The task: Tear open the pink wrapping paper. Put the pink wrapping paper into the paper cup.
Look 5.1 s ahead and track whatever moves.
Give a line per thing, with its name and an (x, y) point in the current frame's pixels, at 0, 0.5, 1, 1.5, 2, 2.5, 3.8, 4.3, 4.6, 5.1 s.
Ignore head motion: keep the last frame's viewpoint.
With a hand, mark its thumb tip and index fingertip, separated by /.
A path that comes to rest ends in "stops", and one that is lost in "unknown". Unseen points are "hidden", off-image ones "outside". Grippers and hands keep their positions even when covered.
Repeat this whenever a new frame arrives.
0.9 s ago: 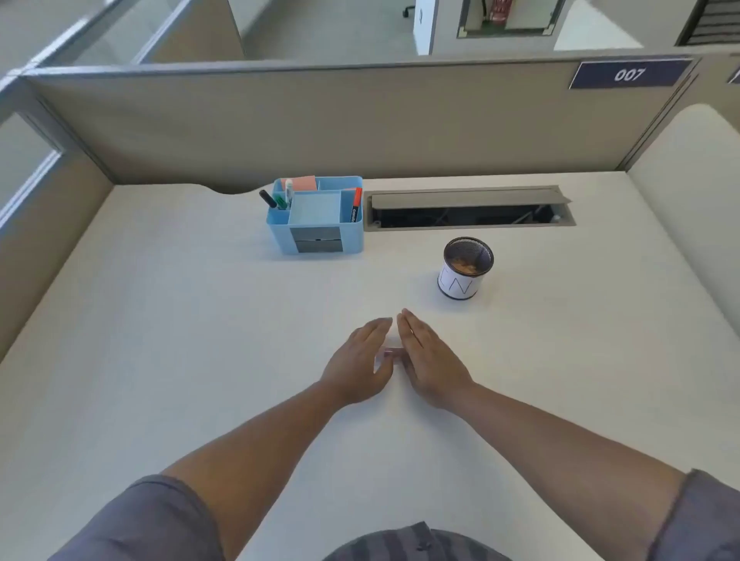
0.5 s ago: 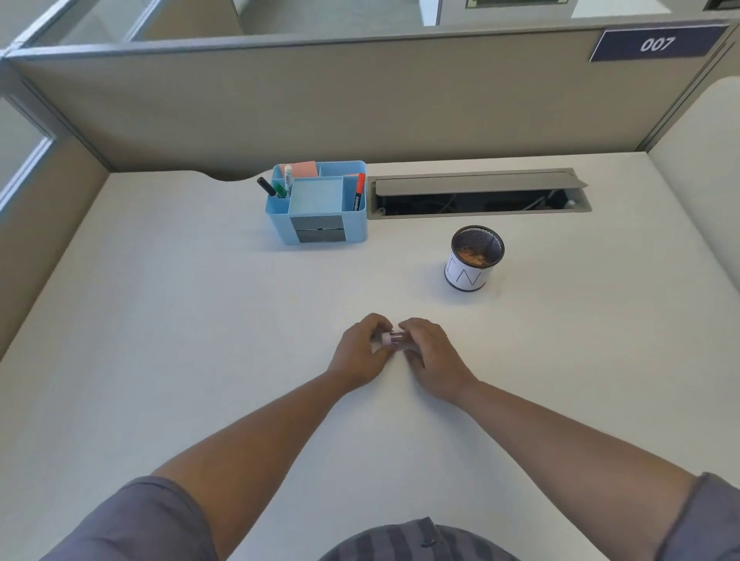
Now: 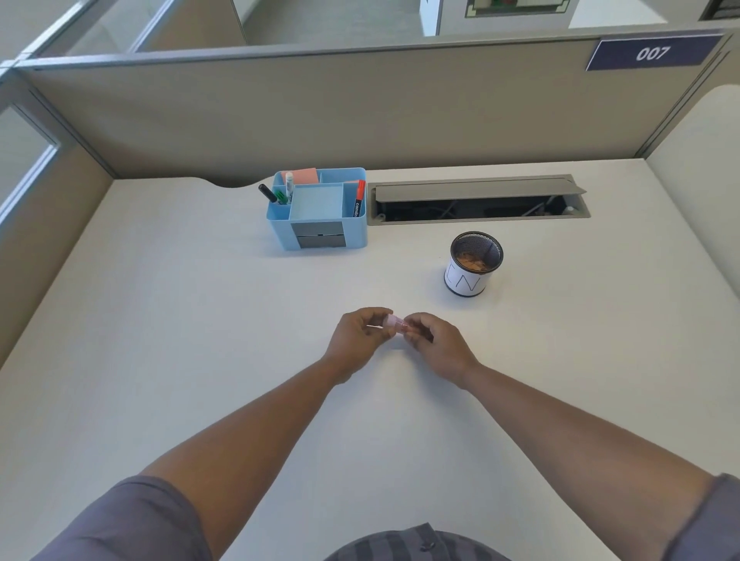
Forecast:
small translucent pink tube: (401, 326) (404, 327) (404, 325) (406, 319) (426, 308) (491, 260) (487, 241) (491, 235) (493, 248) (430, 287)
small pink tube cap: (391, 320) (393, 321) (394, 319) (391, 313) (399, 312) (406, 307) (405, 308) (405, 309) (406, 302) (405, 285)
left hand: (393, 329)/(394, 321) (394, 324)/(395, 316) (395, 322)/(397, 314) (395, 320)/(395, 312) (402, 312)/(400, 306) (410, 307)/(405, 302) (409, 308)/(405, 306) (409, 308)/(405, 307) (410, 300)/(407, 299) (399, 288)/(403, 276)
right hand: (407, 337)/(404, 326) (406, 339)/(404, 328) (408, 339)/(404, 327) (411, 332)/(406, 325) (425, 317)/(421, 314) (493, 270)/(491, 260) (488, 244)/(489, 225) (498, 235)/(506, 215) (507, 250)/(513, 243) (444, 291)/(447, 281)

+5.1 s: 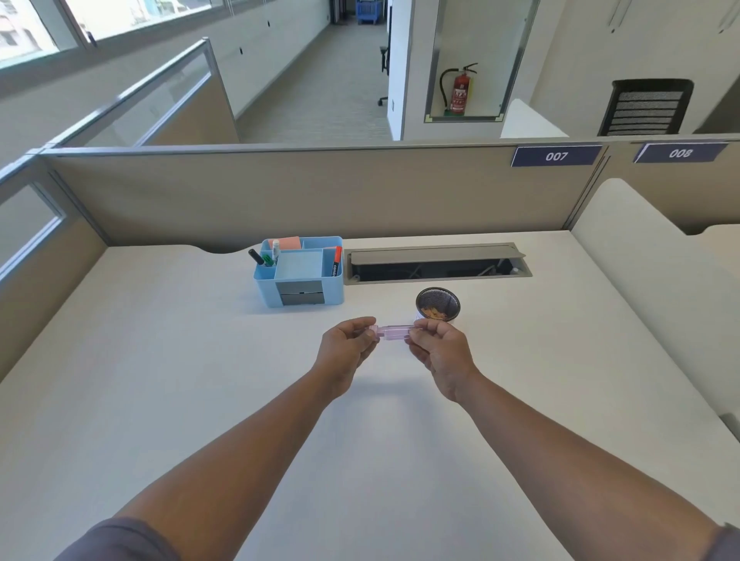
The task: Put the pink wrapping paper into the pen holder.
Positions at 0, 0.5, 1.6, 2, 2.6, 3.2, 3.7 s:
small translucent pink tube: (398, 332) (381, 338) (374, 338) (369, 342) (354, 319) (306, 265) (301, 266)
small pink tube cap: (377, 332) (367, 337) (361, 339) (356, 340) (339, 316) (291, 264) (285, 266)
left hand: (371, 335)/(375, 323) (359, 336)/(361, 330) (354, 338)/(357, 333) (350, 338)/(352, 333) (329, 342)/(333, 338) (319, 346)/(325, 337) (320, 340)/(326, 331)
right hand: (410, 336)/(413, 327) (391, 343)/(394, 334) (383, 340)/(384, 336) (377, 344)/(379, 341) (364, 323)/(361, 317) (316, 270)/(321, 274) (307, 271)/(309, 272)

